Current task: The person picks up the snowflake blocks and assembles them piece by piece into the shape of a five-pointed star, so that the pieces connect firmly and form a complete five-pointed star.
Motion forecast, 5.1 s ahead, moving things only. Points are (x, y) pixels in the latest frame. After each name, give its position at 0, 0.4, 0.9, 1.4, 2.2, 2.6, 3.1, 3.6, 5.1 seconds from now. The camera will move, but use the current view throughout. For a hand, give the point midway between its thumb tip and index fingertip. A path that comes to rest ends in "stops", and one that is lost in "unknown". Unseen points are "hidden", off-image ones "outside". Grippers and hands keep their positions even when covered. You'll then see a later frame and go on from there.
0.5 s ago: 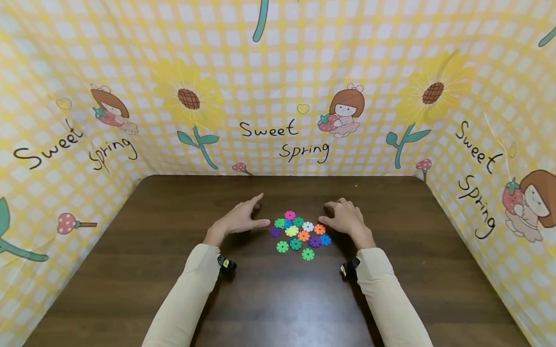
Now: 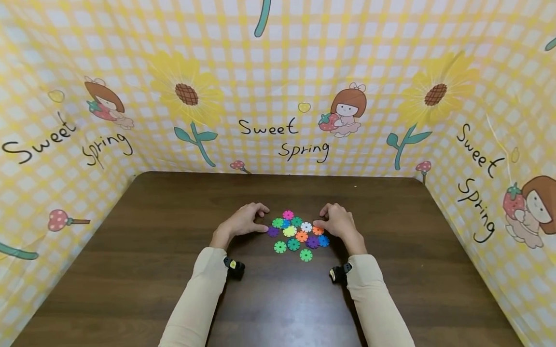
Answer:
brown snowflake block: (265, 222) (265, 222) (264, 221) (270, 220) (281, 218) (283, 215) (286, 215) (283, 215) (279, 213)
brown snowflake block: (314, 218) (314, 218) (312, 219) (304, 218) (291, 217) (290, 215) (290, 214) (289, 214) (284, 210)
left hand: (259, 220) (260, 222) (258, 222) (264, 222) (272, 215) (274, 213) (276, 214) (274, 213) (269, 212)
right hand: (308, 218) (306, 219) (302, 218) (294, 217) (281, 218) (281, 217) (283, 218) (279, 220) (284, 214)

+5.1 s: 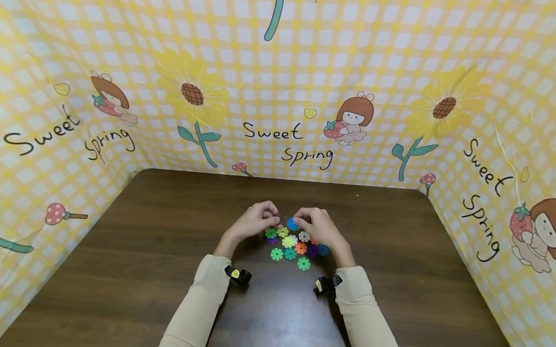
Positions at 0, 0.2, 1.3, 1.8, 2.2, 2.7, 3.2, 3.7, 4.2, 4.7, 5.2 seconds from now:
brown snowflake block: (280, 218) (280, 218) (282, 215) (281, 214) (281, 215) (294, 216) (326, 222) (335, 223) hidden hidden hidden
brown snowflake block: (285, 215) (285, 215) (285, 212) (285, 210) (285, 211) (297, 211) (331, 214) (339, 215) stops
blue snowflake block: (293, 224) (291, 222) (288, 218) (286, 216) (285, 216) (298, 216) (332, 218) (341, 219) stops
left hand: (269, 217) (270, 217) (270, 217) (270, 219) (270, 220) (269, 223) (262, 230) (262, 232) (261, 232) (266, 232) (272, 229)
right hand: (284, 220) (284, 219) (281, 219) (280, 219) (279, 219) (292, 218) (324, 218) (334, 214) (318, 223) (304, 239) (310, 241)

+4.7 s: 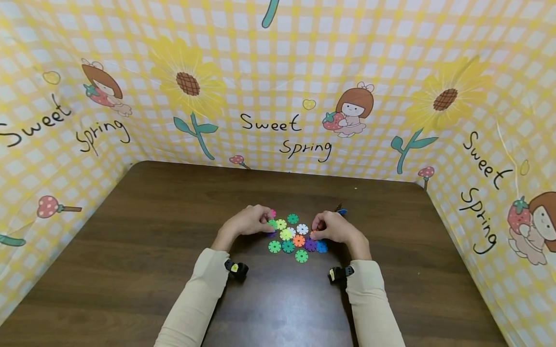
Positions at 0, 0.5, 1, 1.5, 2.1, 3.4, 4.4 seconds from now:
light green snowflake block: (273, 224) (278, 221) (283, 223) (284, 223) (286, 221) stops
orange snowflake block: (314, 234) (315, 236) (306, 225) (295, 222) (295, 220) (291, 214) (293, 210)
white snowflake block: (302, 229) (302, 229) (302, 229) (302, 229) (302, 229) (304, 228) (298, 219)
left hand: (264, 226) (270, 223) (274, 225) (274, 223) (276, 221) (272, 216) (275, 215)
right hand: (302, 232) (308, 235) (298, 225) (287, 223) (287, 222) (294, 229) (289, 219)

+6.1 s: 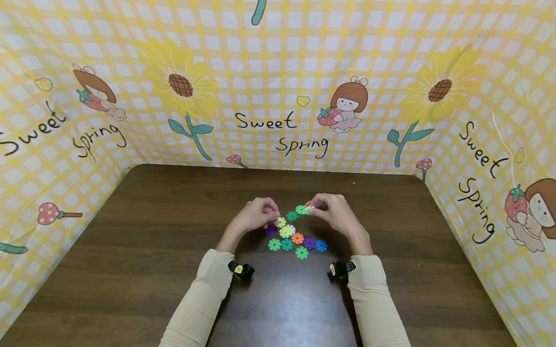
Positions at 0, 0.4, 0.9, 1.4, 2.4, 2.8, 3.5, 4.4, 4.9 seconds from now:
light green snowflake block: (301, 209) (320, 212) (333, 217) (336, 221) stops
orange snowflake block: (308, 204) (326, 208) (337, 211) (339, 211) stops
white snowflake block: (310, 209) (329, 211) (340, 214) (341, 216) (345, 220) stops
pink snowflake block: (270, 210) (270, 210) (269, 211) (268, 215) (276, 214) (280, 214) stops
pale yellow snowflake block: (286, 231) (286, 231) (286, 231) (286, 231) (284, 233) (287, 225) (290, 215) (292, 213) (290, 210)
right hand: (299, 210) (316, 211) (327, 213) (326, 212) (274, 233) (278, 224) (282, 214) (278, 216) (277, 230)

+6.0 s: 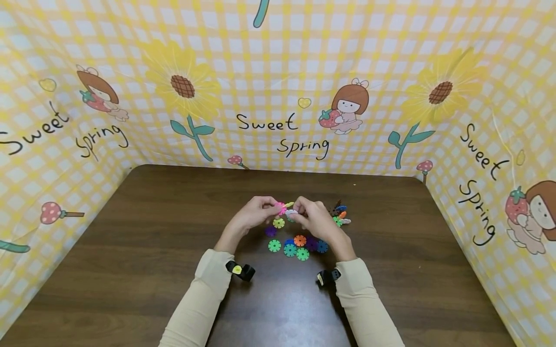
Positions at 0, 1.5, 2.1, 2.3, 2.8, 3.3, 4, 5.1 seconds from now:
pink snowflake block: (281, 208) (290, 215) (327, 230) (336, 226) (340, 223) (340, 223) (340, 223) hidden
pale yellow snowflake block: (289, 204) (294, 207) (330, 223) (338, 218) stops
white snowflake block: (292, 213) (298, 213) (335, 226) (342, 221) stops
pale yellow snowflake block: (279, 223) (279, 223) (279, 223) (279, 223) (278, 224) (280, 224) (284, 215) (288, 215)
orange snowflake block: (300, 241) (300, 241) (300, 241) (300, 241) (300, 241) (300, 240) (295, 220) (296, 214)
left hand: (272, 209) (278, 219) (269, 225) (272, 220) (270, 225) (273, 223) (274, 214) (278, 217)
right hand: (283, 214) (289, 215) (326, 227) (333, 219) (316, 216) (290, 237) (285, 224) (288, 217)

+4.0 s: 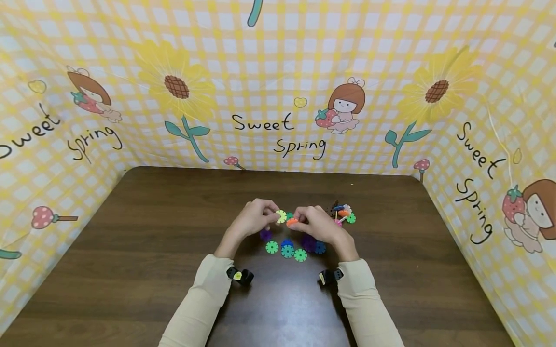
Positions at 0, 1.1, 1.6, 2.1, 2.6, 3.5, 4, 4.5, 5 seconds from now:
orange snowflake block: (292, 222) (293, 215) (294, 216) (290, 209) stops
purple snowflake block: (308, 247) (308, 247) (308, 247) (307, 242) (306, 241) (300, 214) (295, 212) (295, 211) (295, 216)
right hand: (283, 225) (285, 218) (286, 222) (297, 240) (295, 241) (289, 218) stops

